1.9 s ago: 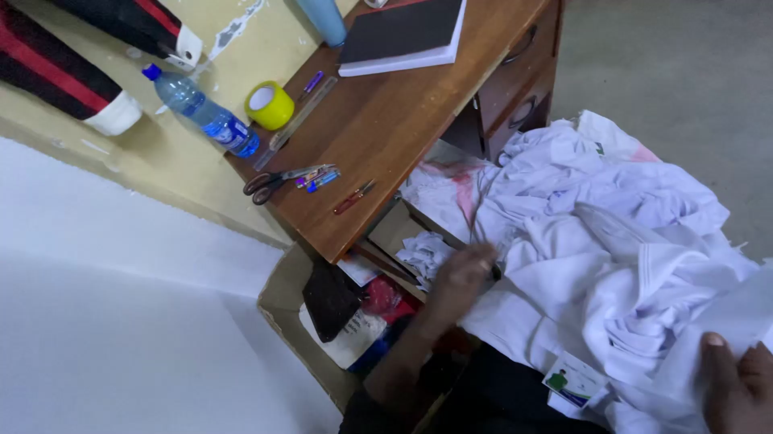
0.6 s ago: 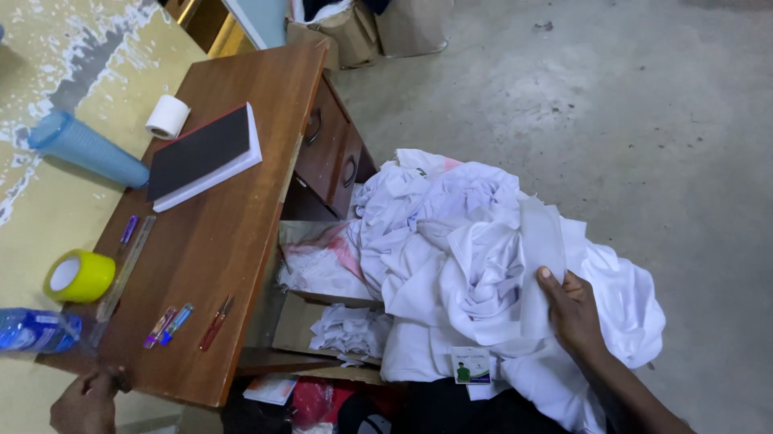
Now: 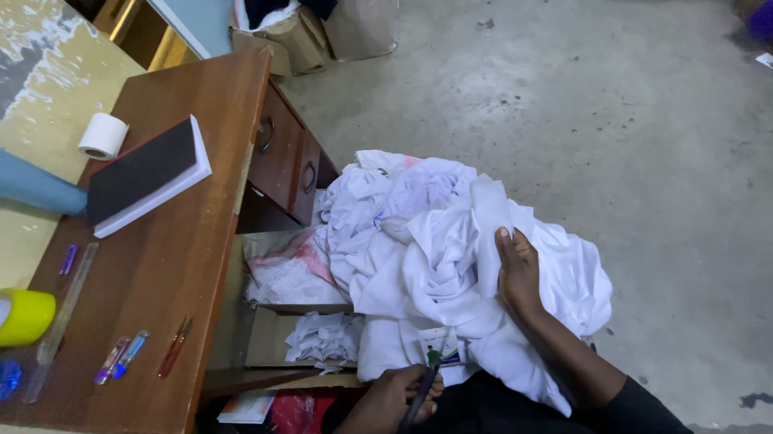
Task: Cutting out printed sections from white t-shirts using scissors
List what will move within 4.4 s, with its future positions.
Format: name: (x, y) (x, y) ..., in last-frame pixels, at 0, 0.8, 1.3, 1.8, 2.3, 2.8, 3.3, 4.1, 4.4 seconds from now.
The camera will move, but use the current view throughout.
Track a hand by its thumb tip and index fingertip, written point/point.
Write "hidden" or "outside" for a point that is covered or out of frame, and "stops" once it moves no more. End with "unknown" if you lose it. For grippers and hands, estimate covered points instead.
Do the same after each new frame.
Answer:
black-handled scissors: (425, 386) (461, 334) (462, 314) (460, 293) (448, 284) (423, 306) (433, 309) (452, 308) (434, 306)
white t-shirt with blue logo: (449, 265) (443, 265) (432, 269) (429, 265) (432, 259) (441, 258) (437, 253) (439, 257) (446, 255)
white backing fabric piece: (490, 229) (493, 234) (486, 243) (482, 244) (479, 245) (486, 253) (486, 241) (490, 251) (510, 255)
left hand: (436, 407)/(441, 383) (464, 376)/(464, 373) (476, 359)/(473, 365) (478, 343)/(473, 353) (462, 332)/(461, 329) (389, 345)/(385, 311) (421, 352)/(414, 324) (449, 353)/(441, 339) (399, 340)/(396, 336)
right hand: (503, 228)/(495, 244) (495, 256)/(499, 278) (483, 275)/(495, 299) (483, 284)/(496, 308) (483, 280)/(505, 303) (477, 276)/(467, 256) (492, 278)/(489, 266) (497, 294)/(491, 305) (517, 276)/(503, 264)

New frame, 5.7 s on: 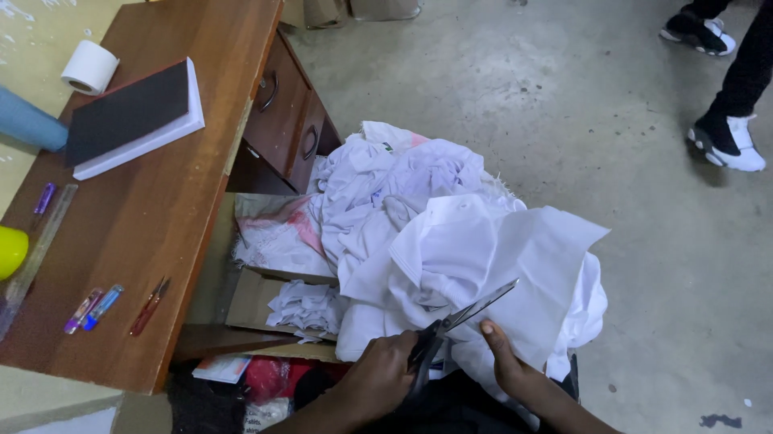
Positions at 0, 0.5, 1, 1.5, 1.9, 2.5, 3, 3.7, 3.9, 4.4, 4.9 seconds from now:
black-handled scissors: (442, 327) (419, 315) (411, 333) (421, 339) (418, 338) (422, 329) (405, 285) (125, 400) outside (344, 301) (276, 263)
white t-shirt with blue logo: (452, 256) (444, 257) (444, 260) (436, 269) (427, 267) (423, 262) (425, 264) (328, 306) (280, 389) (311, 393) (337, 396)
white t-shirt with blue logo: hidden hidden hidden hidden hidden hidden hidden (428, 262) (428, 262) (428, 262) (441, 272)
white backing fabric piece: (541, 277) (533, 304) (518, 317) (497, 330) (476, 334) (472, 337) (507, 315) (519, 285) (456, 299) (404, 335) (302, 298)
left hand: (428, 369)/(423, 353) (383, 340)/(385, 313) (374, 369)/(382, 351) (384, 379)/(387, 362) (377, 387)/(376, 377) (392, 373)/(402, 358) (407, 318)/(395, 299) (157, 389)/(169, 373) (204, 345)/(210, 336) (375, 342)/(373, 317) (282, 280)/(277, 280)
right hand: (489, 332)/(484, 321) (504, 334)/(522, 294) (509, 316)/(509, 325) (485, 338)/(481, 297) (456, 344)/(463, 306) (460, 340)/(457, 340) (505, 319)/(503, 303) (503, 279)/(495, 281) (456, 277)/(443, 308) (402, 307)/(395, 297) (500, 241)/(505, 222)

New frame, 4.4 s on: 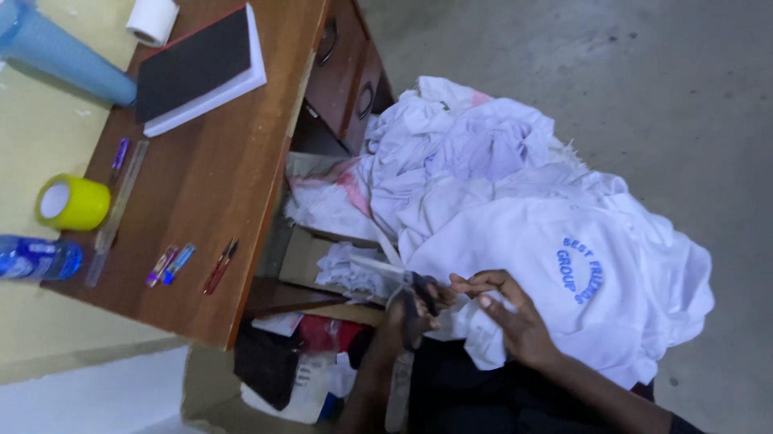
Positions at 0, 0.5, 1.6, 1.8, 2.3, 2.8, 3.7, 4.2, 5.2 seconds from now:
black-handled scissors: (408, 280) (331, 229) (451, 251) (429, 247) (527, 281) (445, 209) (479, 237) (452, 214) (528, 227)
white t-shirt with blue logo: (367, 361) (390, 364) hidden hidden hidden hidden hidden hidden hidden
white t-shirt with blue logo: (556, 277) (528, 264) (656, 322) (666, 331) (663, 272) (644, 297) (607, 284) (590, 285) (615, 276)
white backing fabric piece: (477, 325) (356, 266) (363, 282) stops
white backing fabric piece: hidden hidden hidden hidden hidden hidden (588, 243) (540, 247) (584, 244)
left hand: (440, 325)/(438, 299) (336, 246)/(332, 246) (506, 299)/(504, 264) (517, 284)/(504, 255) (581, 303)/(548, 264) (488, 258)/(479, 243) (501, 257)/(491, 213) (495, 268)/(486, 255) (543, 274)/(541, 267)
right hand: (483, 300)/(473, 286) (597, 230)/(603, 206) (564, 378)/(557, 369) (548, 383)/(558, 395) (531, 291)/(520, 289) (560, 292)/(585, 308) (653, 225)/(682, 254) (603, 297)/(627, 266) (616, 288)/(581, 276)

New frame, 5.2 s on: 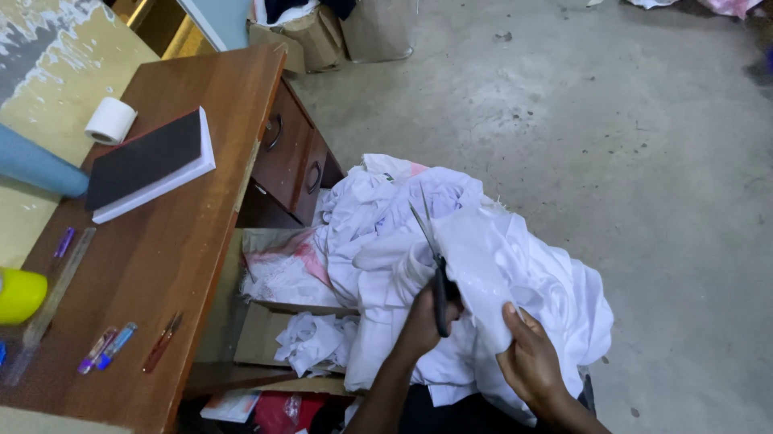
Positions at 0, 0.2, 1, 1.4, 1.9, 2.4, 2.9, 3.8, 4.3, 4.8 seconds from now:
black-handled scissors: (438, 263) (419, 330) (452, 347) (447, 335) (441, 321) (425, 326) (414, 334) (436, 344) (432, 341) (424, 343)
white t-shirt with blue logo: (477, 283) (475, 281) (440, 284) (437, 288) (437, 280) (438, 278) (442, 275) (448, 279) (445, 278) (445, 284)
white backing fabric piece: (481, 271) (484, 259) (473, 261) (463, 266) (453, 269) (467, 286) (469, 291) (495, 305) (497, 304) (502, 314)
left hand: (455, 301)/(454, 297) (432, 351)/(437, 340) (462, 400)/(464, 393) (460, 385)/(463, 371) (461, 367)/(459, 363) (428, 367)/(421, 356) (383, 357)/(382, 348) (426, 397)/(422, 387) (417, 389)/(415, 383) (381, 363)/(387, 349)
right hand: (508, 304)/(484, 299) (513, 290)/(493, 276) (482, 301)/(486, 336) (472, 320)/(470, 340) (472, 326)/(468, 346) (480, 316)/(474, 296) (477, 291)/(494, 304) (485, 344)/(483, 329) (490, 339)/(490, 321) (496, 304)/(492, 313)

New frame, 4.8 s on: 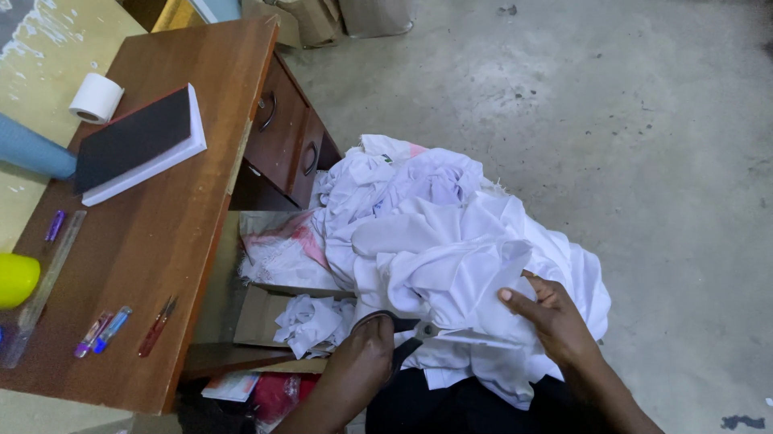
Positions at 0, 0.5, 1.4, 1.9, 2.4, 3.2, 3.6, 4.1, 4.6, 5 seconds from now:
black-handled scissors: (426, 330) (437, 334) (445, 347) (432, 341) (421, 349) (445, 348) (458, 255) outside (305, 337) (355, 299)
white t-shirt with blue logo: (449, 271) (456, 265) (444, 270) (447, 270) (446, 265) (444, 268) (451, 275) (312, 369) (325, 431) (314, 391)
white backing fabric piece: (507, 301) (517, 305) (499, 327) (501, 342) (510, 349) (488, 357) (501, 338) (534, 329) (459, 339) (382, 328)
left hand: (383, 350)/(389, 336) (395, 372)/(401, 361) (421, 389)/(418, 369) (379, 353)/(391, 343) (383, 383)/(388, 367) (402, 391)/(407, 380) (477, 288)/(437, 251) (324, 297)/(332, 294) (316, 362)/(310, 363) (382, 319)/(368, 306)
right hand: (501, 291)/(497, 301) (515, 308)/(516, 317) (480, 349)/(517, 372) (546, 281)/(478, 300) (502, 324)/(500, 322) (477, 344)/(469, 340) (487, 309)/(498, 306) (539, 294)/(536, 268) (457, 306)/(457, 289) (395, 317)/(383, 303)

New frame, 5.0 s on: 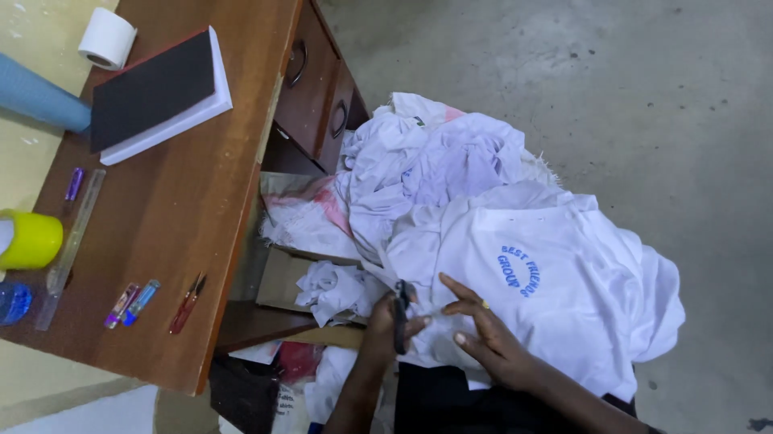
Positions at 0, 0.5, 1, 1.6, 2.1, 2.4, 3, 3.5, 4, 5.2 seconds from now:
black-handled scissors: (400, 295) (332, 268) (453, 295) (458, 239) (422, 274) (525, 329) (462, 263) (444, 252) (512, 306) (518, 362)
white t-shirt with blue logo: (531, 283) (524, 291) (552, 279) (545, 303) (553, 287) (559, 276) (530, 289) (528, 277) (518, 265) (513, 263)
white backing fabric piece: (429, 332) (344, 291) (342, 303) stops
left hand: (429, 321)/(413, 304) (339, 279)/(329, 288) (457, 356)/(495, 362) (479, 295)/(483, 266) (458, 270)/(439, 258) (566, 354)/(558, 328) (491, 297)/(481, 289) (501, 298)/(488, 297) (544, 349)/(547, 339) (512, 415)/(505, 398)
right hand: (457, 336)/(442, 316) (570, 247)/(593, 221) (522, 344)/(509, 315) (589, 296)/(563, 288) (623, 262)/(638, 301) (620, 281)/(606, 243) (555, 325)/(570, 288) (502, 367)/(520, 307) (610, 320)/(562, 309) (627, 327)/(585, 286)

